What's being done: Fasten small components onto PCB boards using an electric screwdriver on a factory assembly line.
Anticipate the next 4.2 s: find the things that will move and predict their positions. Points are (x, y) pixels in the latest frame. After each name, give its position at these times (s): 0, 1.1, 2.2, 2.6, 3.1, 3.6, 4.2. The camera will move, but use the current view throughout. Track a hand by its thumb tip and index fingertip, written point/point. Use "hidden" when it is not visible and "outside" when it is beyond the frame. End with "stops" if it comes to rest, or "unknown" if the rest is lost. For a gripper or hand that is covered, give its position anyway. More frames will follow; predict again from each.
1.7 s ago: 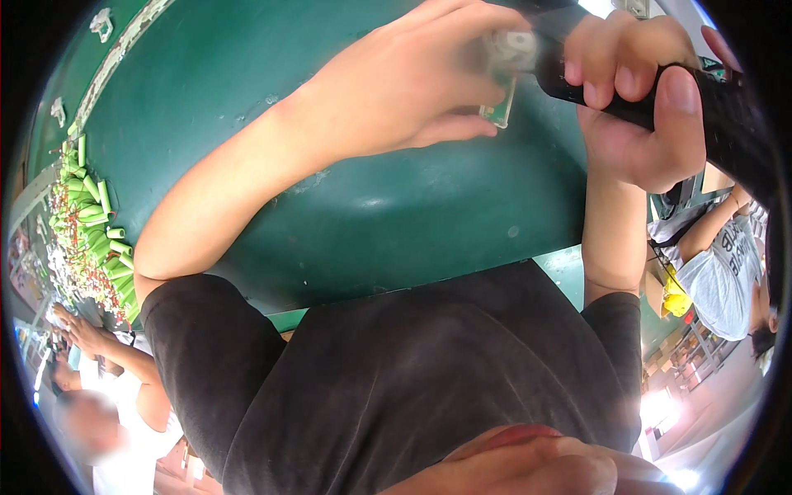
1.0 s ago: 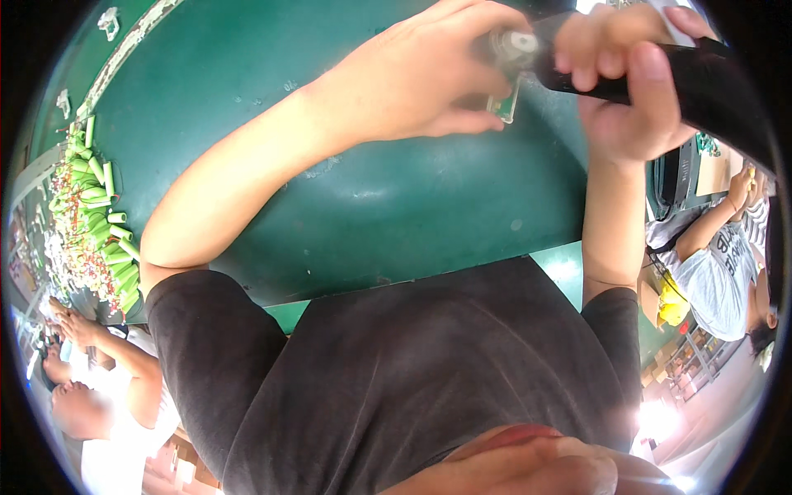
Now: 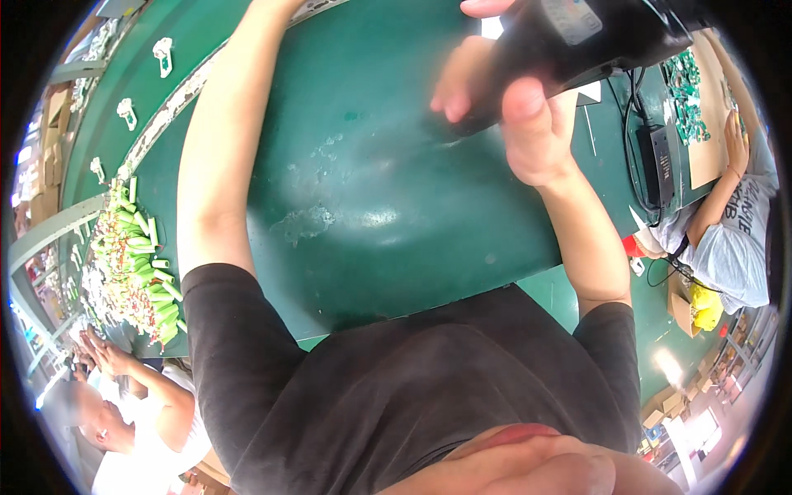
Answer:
black electric screwdriver: (563, 49) (600, 96) (520, 112) (572, 73) (620, 81) (638, 76) (560, 103)
clear plastic housing with green PCB: hidden (422, 131) (416, 147) hidden hidden hidden hidden
left hand: outside (443, 139)/(450, 112) (445, 163)/(446, 136) outside outside (448, 166)/(455, 137) (451, 158)/(452, 138)
right hand: (516, 101)/(472, 8) (612, 8)/outside (467, 91)/(482, 44) (453, 82)/(496, 40) (567, 73)/(569, 38) (667, 25)/(673, 13) (534, 58)/(560, 28)

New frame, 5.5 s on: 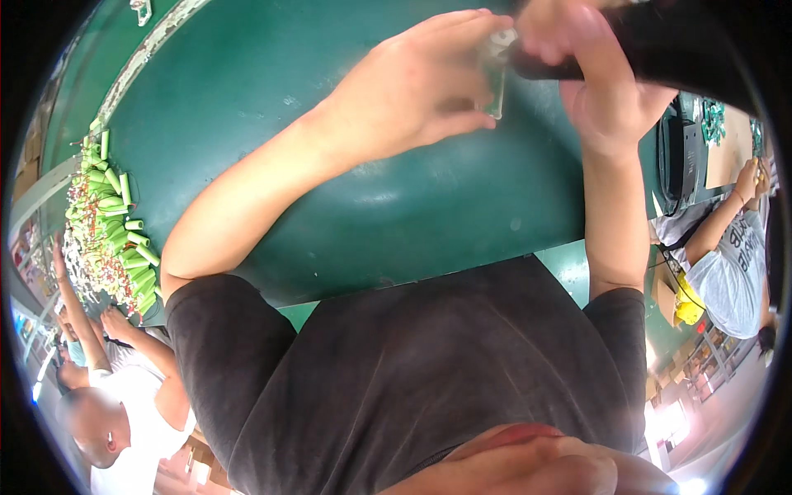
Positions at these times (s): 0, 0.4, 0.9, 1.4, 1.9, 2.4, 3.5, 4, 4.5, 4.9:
black electric screwdriver: (643, 45) (676, 55) (677, 51) hidden (711, 104) (647, 72) (659, 32) (626, 1) hidden (703, 80)
clear plastic housing with green PCB: (497, 72) hidden hidden hidden hidden hidden hidden (136, 12) stops
clear plastic housing with green PCB: hidden hidden hidden (510, 43) (508, 60) (494, 75) hidden hidden hidden hidden
left hand: (476, 107)/(482, 86) outside outside (476, 109)/(498, 101) (484, 100)/(492, 76) (484, 121)/(484, 98) unknown

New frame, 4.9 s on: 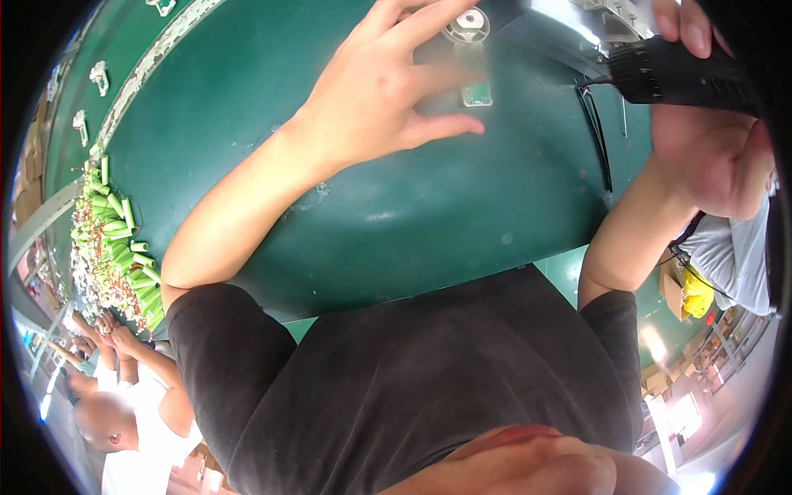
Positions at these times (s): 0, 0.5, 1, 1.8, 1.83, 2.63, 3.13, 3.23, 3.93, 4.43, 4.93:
black electric screwdriver: (693, 77) (615, 50) (587, 36) (678, 48) (670, 35) (666, 35) (662, 31) (661, 28) (655, 35) (655, 25) (636, 13)
clear plastic housing with green PCB: (471, 57) (469, 75) (450, 82) hidden hidden hidden hidden hidden hidden hidden hidden
left hand: (473, 96)/(475, 64) (468, 101)/(475, 78) (460, 100)/(466, 76) outside unknown

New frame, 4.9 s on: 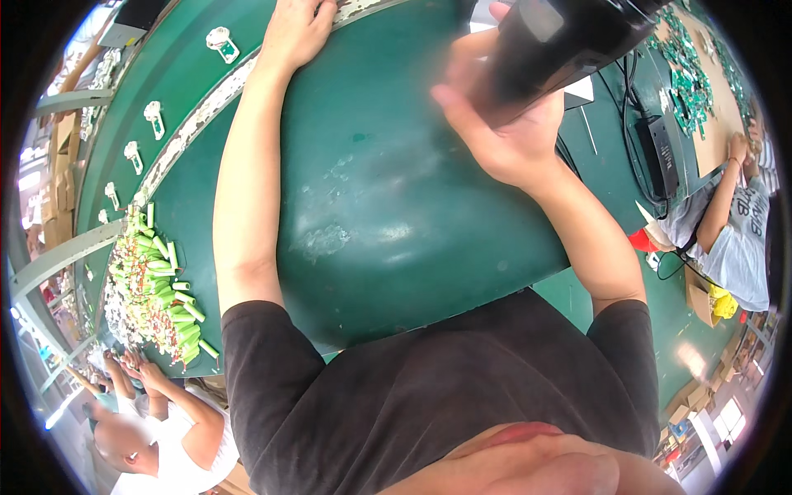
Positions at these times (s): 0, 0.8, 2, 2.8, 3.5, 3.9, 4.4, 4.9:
black electric screwdriver: (551, 47) (670, 72) (527, 116) (528, 107) (575, 78) (620, 87) (623, 64) (562, 114)
clear plastic housing with green PCB: hidden (404, 90) (454, 146) (452, 147) hidden hidden hidden hidden
clear plastic housing with green PCB: hidden hidden hidden hidden hidden hidden (442, 124) (458, 150)
left hand: outside (414, 138)/(422, 133) (450, 170)/(446, 149) (447, 175)/(444, 159) (275, 3)/outside (291, 19)/(287, 15) (447, 176)/(450, 159) (451, 190)/(454, 164)
right hand: (437, 99)/(485, 33) (666, 26)/(647, 2) (489, 112)/(530, 23) (483, 105)/(513, 17) (478, 112)/(485, 24) (561, 83)/(576, 8) (625, 3)/outside (529, 70)/(573, 18)

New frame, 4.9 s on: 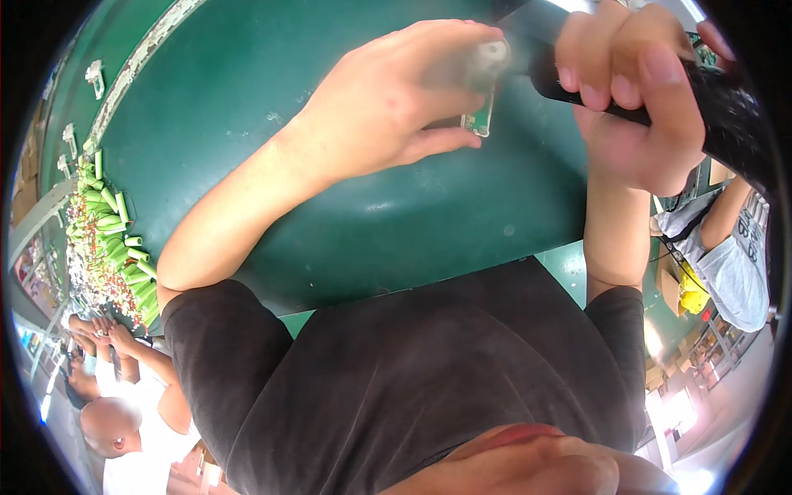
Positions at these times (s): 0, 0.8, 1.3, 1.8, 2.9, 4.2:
black electric screwdriver: (681, 99) (709, 129) hidden hidden (601, 24) (734, 90)
clear plastic housing with green PCB: (484, 87) (478, 90) (477, 68) (465, 71) (443, 83) (75, 88)
left hand: (465, 134)/(475, 102) (470, 118)/(479, 90) (477, 113)/(492, 83) (469, 110)/(475, 78) (469, 120)/(471, 97) outside

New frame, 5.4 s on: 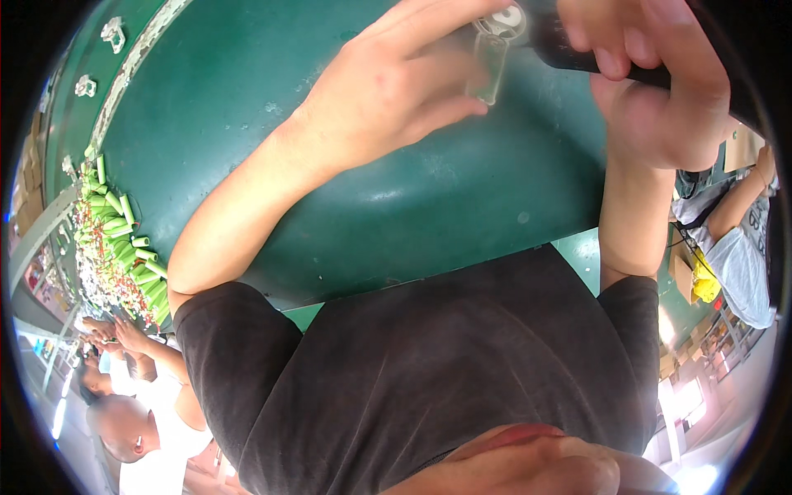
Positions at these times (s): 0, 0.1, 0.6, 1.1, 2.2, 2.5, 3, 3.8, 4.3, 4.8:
black electric screwdriver: (662, 64) (665, 68) (658, 64) (665, 43) hidden hidden (700, 69) (674, 42) hidden hidden
clear plastic housing with green PCB: hidden hidden hidden hidden hidden (481, 15) (497, 48) (494, 50) outside hidden
left hand: (479, 78)/(479, 59) (489, 93)/(490, 72) (488, 74)/(487, 59) (483, 70)/(480, 55) outside (459, 85)/(481, 73) (488, 70)/(493, 42) (481, 80)/(476, 47) unknown

